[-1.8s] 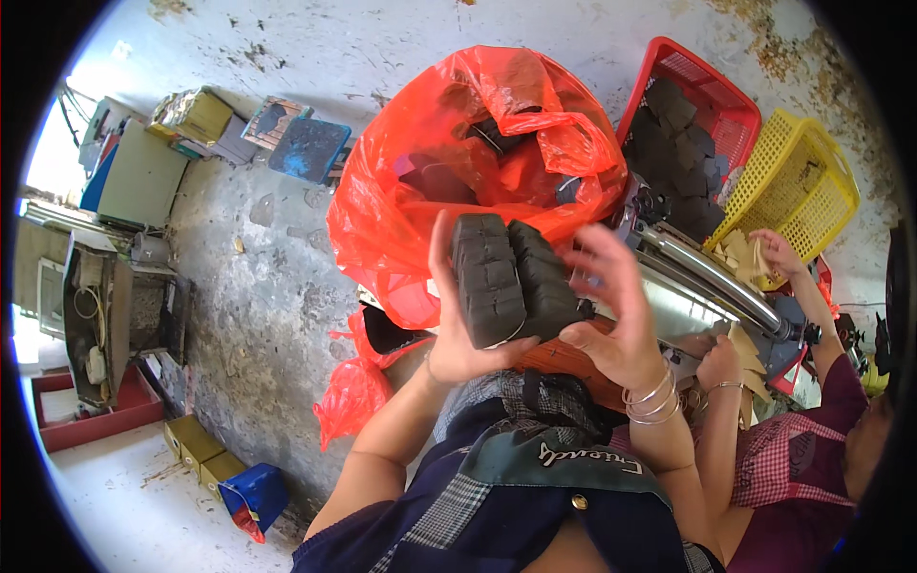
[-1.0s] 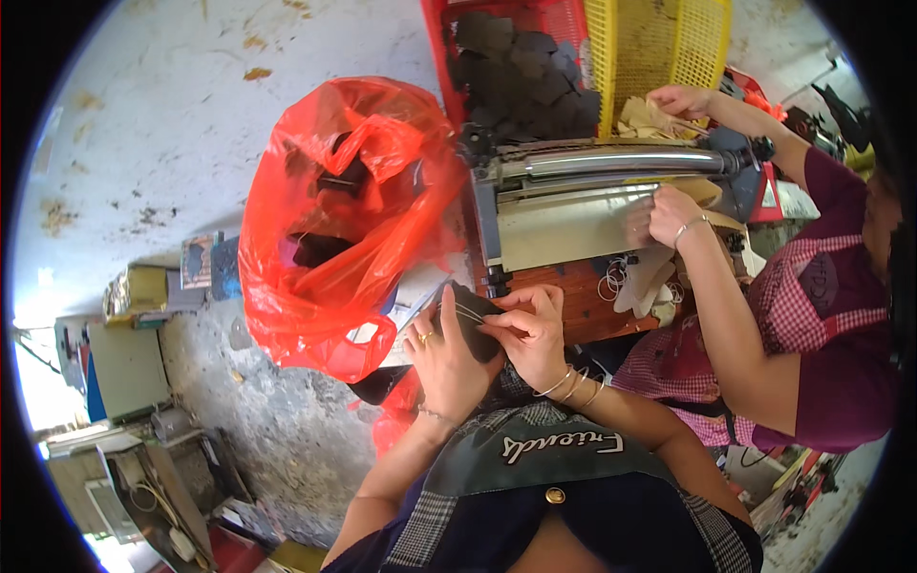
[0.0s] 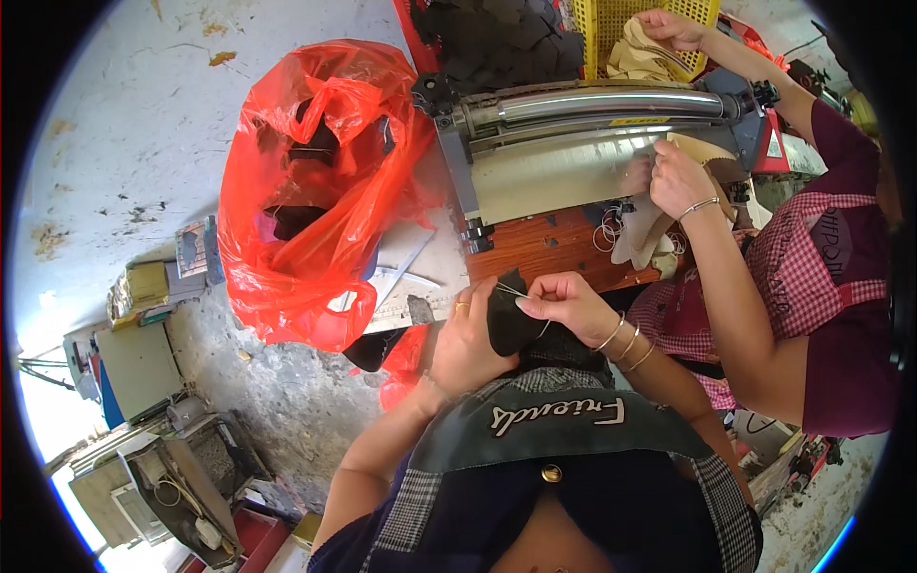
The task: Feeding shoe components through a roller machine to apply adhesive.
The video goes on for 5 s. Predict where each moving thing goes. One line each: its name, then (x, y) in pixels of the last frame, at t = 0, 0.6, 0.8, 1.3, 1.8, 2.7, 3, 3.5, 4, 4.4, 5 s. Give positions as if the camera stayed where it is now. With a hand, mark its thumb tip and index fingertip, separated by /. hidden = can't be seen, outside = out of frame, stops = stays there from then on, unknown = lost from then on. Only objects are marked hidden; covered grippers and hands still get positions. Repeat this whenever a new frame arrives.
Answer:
stack of black shoe pieces: (512, 315) (511, 313) (508, 313) (486, 302) (473, 281) (501, 254) (518, 222) (488, 207) (493, 195) (500, 196) (508, 198)
thin rubber band: (516, 294) (540, 307) (539, 310) (525, 300) hidden hidden hidden hidden hidden hidden hidden
black shoe piece: hidden hidden hidden hidden hidden hidden hidden hidden (530, 199) (554, 147) hidden
left hand: (514, 346)/(493, 278) (517, 344)/(494, 284) (516, 343)/(491, 286) (496, 323)/(467, 284) (491, 295)/(451, 275) (518, 253)/(510, 215) (547, 243)/(530, 194) (507, 217)/(498, 193) (508, 205)/(499, 189) (512, 203)/(506, 185) (519, 207)/(517, 187)
right hand: (519, 306)/(533, 312) (523, 261)/(531, 271) (520, 264)/(523, 271) (547, 289)/(547, 308) (494, 284)/(500, 268) (519, 296)/(539, 224) (549, 238)/(552, 224) (564, 180)/(567, 192) (547, 194)/(540, 204) (569, 141)/(567, 161) (544, 202)/(545, 206)

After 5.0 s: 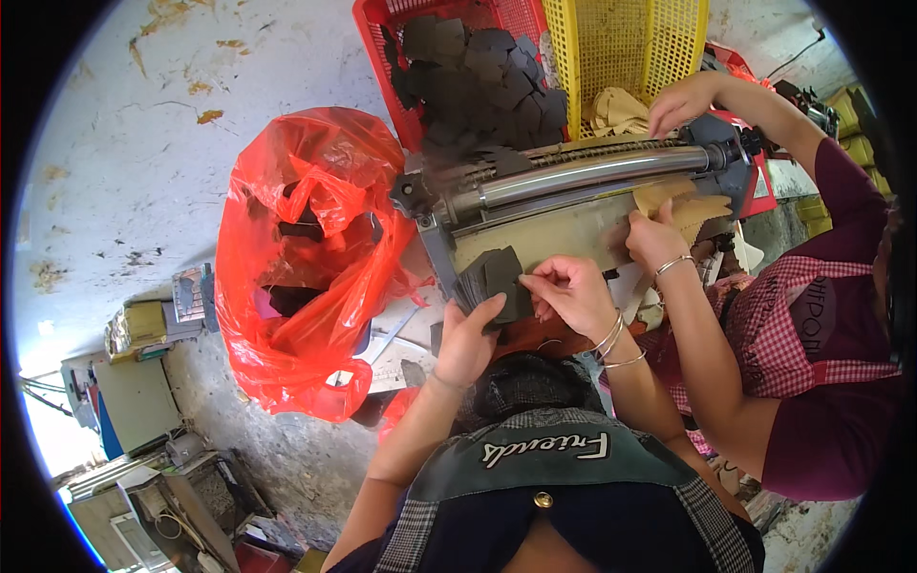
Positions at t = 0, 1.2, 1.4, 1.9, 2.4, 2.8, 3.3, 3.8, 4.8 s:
stack of black shoe pieces: (490, 285) (489, 284) (490, 282) (480, 278) (491, 287) (482, 317) (468, 313) (463, 315) (500, 281)
black shoe piece: hidden (527, 292) (537, 222) hidden hidden hidden hidden hidden hidden
left hand: (500, 296)/(498, 272) (498, 295)/(493, 276) (497, 292)/(491, 274) (498, 284)/(493, 267) (502, 299)/(498, 273) (498, 331)/(492, 304) (480, 323)/(472, 300) (477, 326)/(470, 304) (503, 298)/(495, 277)
right hand: (525, 286)/(527, 287) (545, 275)/(542, 287) (550, 232)/(549, 247) (524, 279)/(531, 291) (534, 249)/(538, 262) (473, 131)/(478, 87) (526, 130)/(507, 130) (479, 132)/(473, 92) (549, 292)/(560, 313)

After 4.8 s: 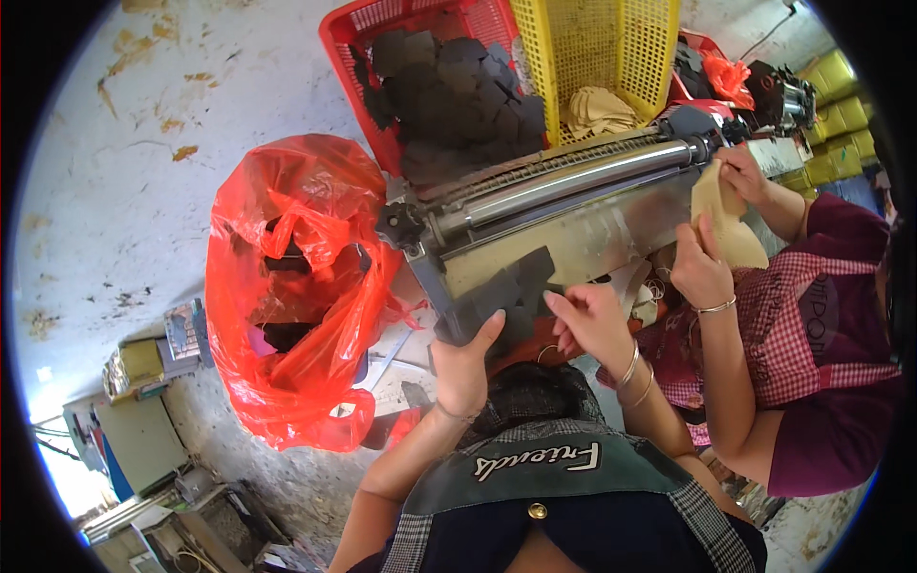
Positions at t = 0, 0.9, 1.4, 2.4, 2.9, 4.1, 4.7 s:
stack of black shoe pieces: (496, 301) (484, 337) (471, 322) (481, 301) (467, 302) (470, 312) (526, 364)
left hand: (500, 319)/(490, 298) (503, 342)/(497, 322) (489, 333)/(483, 310) (489, 313)/(484, 297) (484, 310)/(475, 287) (479, 310)/(467, 286) (530, 374)/(537, 363)
right hand: (546, 307)/(557, 326) (361, 228)/(391, 178) (383, 255)/(383, 236) (535, 231)/(533, 247) (510, 299)/(521, 311) (499, 293)/(519, 294) (564, 400)/(562, 394)

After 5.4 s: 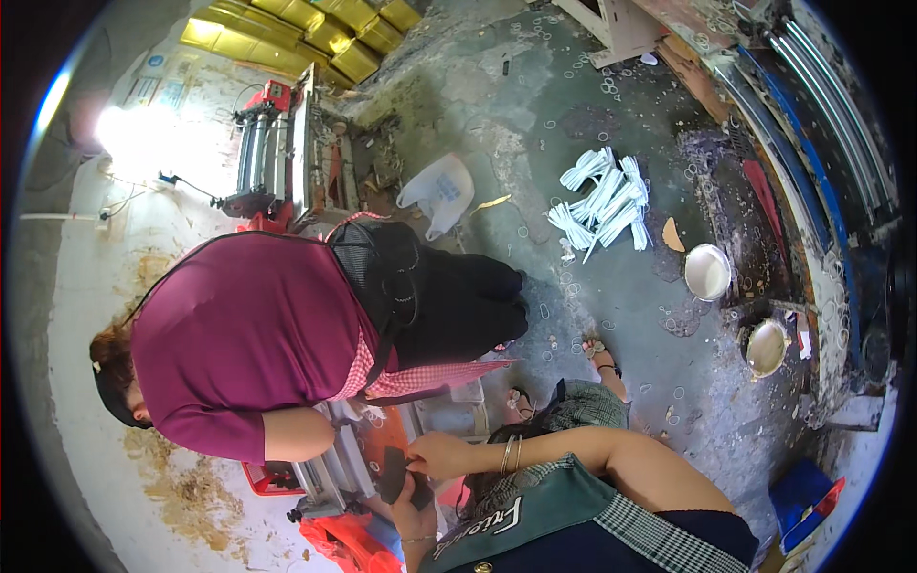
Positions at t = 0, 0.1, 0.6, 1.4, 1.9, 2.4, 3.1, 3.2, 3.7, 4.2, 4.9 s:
stack of black shoe pieces: (398, 478) (401, 476) (382, 500) (348, 523) (332, 508) (330, 503) (332, 504) (329, 499) (331, 511) (330, 500) (327, 499)
black shoe piece: hidden hidden (404, 482) (327, 479) hidden hidden hidden hidden hidden hidden hidden
left hand: (408, 477)/(401, 464) (412, 474)/(403, 462) (402, 498)/(393, 490) (349, 523)/(346, 519) (332, 507)/(332, 503) (330, 502)/(328, 498) (327, 502)/(328, 497) (327, 499)/(326, 495) (329, 507)/(327, 504) (329, 499)/(329, 495) (324, 495)/(326, 491)
right hand: (411, 470)/(415, 462) (417, 466)/(417, 457) (409, 484)/(412, 477) (330, 479)/(338, 478) (327, 496)/(335, 493) (325, 494)/(334, 490) (322, 477)/(330, 472) (309, 468)/(317, 465) (323, 482)/(329, 480) (324, 472)/(332, 469) (321, 492)/(330, 486)

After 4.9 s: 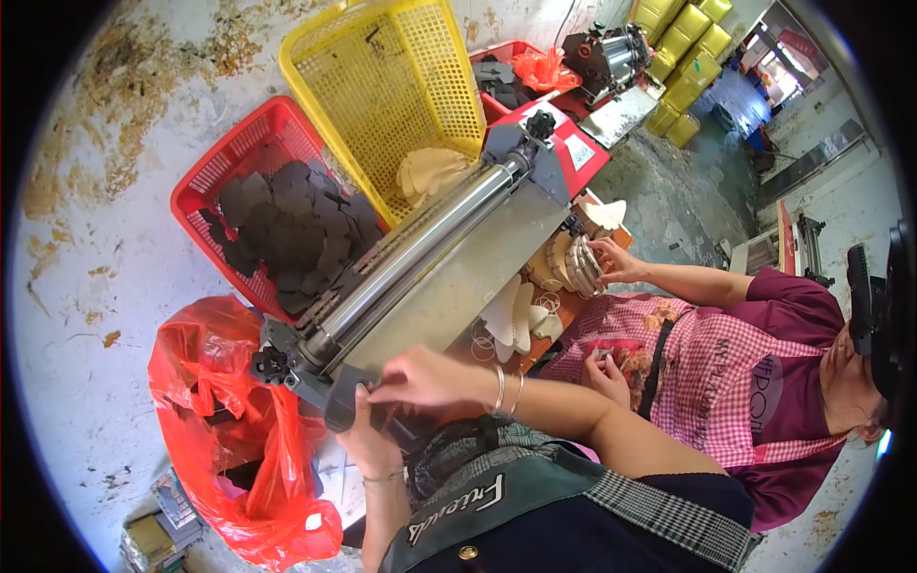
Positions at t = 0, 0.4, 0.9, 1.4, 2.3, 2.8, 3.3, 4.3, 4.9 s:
stack of black shoe pieces: (352, 400) (360, 404) (359, 403) (354, 401) (376, 419) (377, 401) (374, 402) (376, 412) hidden
left hand: (359, 394)/(358, 382) (366, 401)/(359, 387) (370, 399)/(360, 385) (367, 401)/(356, 389) (378, 412)/(387, 401) (386, 402)/(380, 391) (384, 403)/(382, 391) (364, 406)/(379, 393) (398, 459)/(398, 451)
right hand: (378, 396)/(393, 393) (380, 329)/(396, 351) (382, 343)/(397, 354) (382, 384)/(398, 383) (409, 360)/(421, 366) (407, 385)/(410, 389) (403, 386)/(415, 389) (406, 346)/(424, 355) (406, 371)/(418, 379)

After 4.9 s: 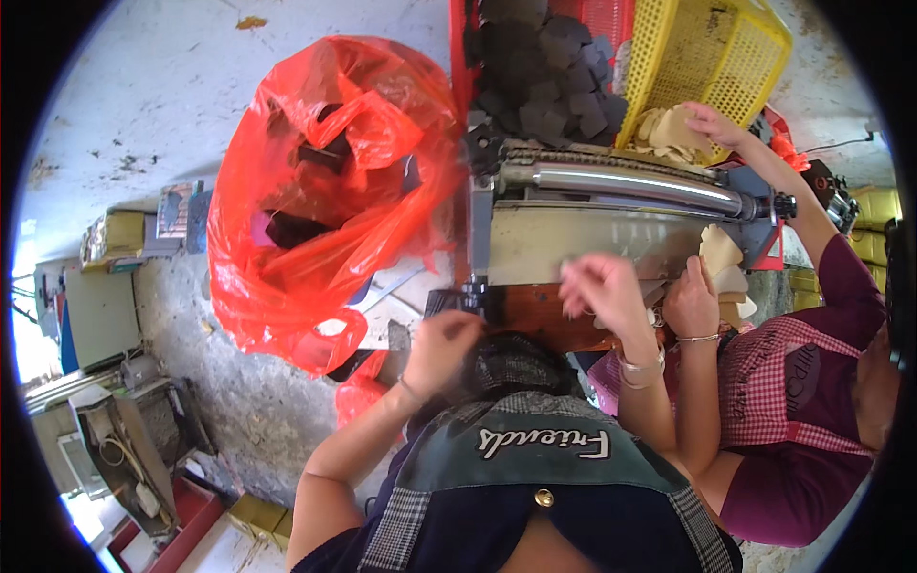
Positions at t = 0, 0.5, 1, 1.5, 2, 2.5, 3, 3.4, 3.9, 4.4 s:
stack of black shoe pieces: (447, 305) (466, 311) (502, 317) (498, 272) (510, 272) (515, 272) (501, 262) (505, 260) (504, 259) (490, 287)
black shoe piece: hidden hidden hidden hidden hidden hidden (558, 243) (573, 223) hidden hidden
left hand: (477, 328)/(478, 321) (463, 330)/(449, 299) (503, 345)/(513, 313) (519, 294)/(518, 255) (521, 292)/(514, 251) (523, 291)/(517, 254) (515, 276)/(510, 246) (516, 278)/(513, 249) (516, 273)/(509, 245) (511, 303)/(501, 279)
right hand: (571, 260)/(567, 276) (482, 328)/(480, 299) (512, 337)/(524, 295) (536, 292)/(542, 290) (560, 286)/(562, 283) (600, 229)/(589, 242) (586, 261)/(575, 275) (585, 233)/(576, 250) (595, 215)/(594, 234) (555, 107)/(535, 90)

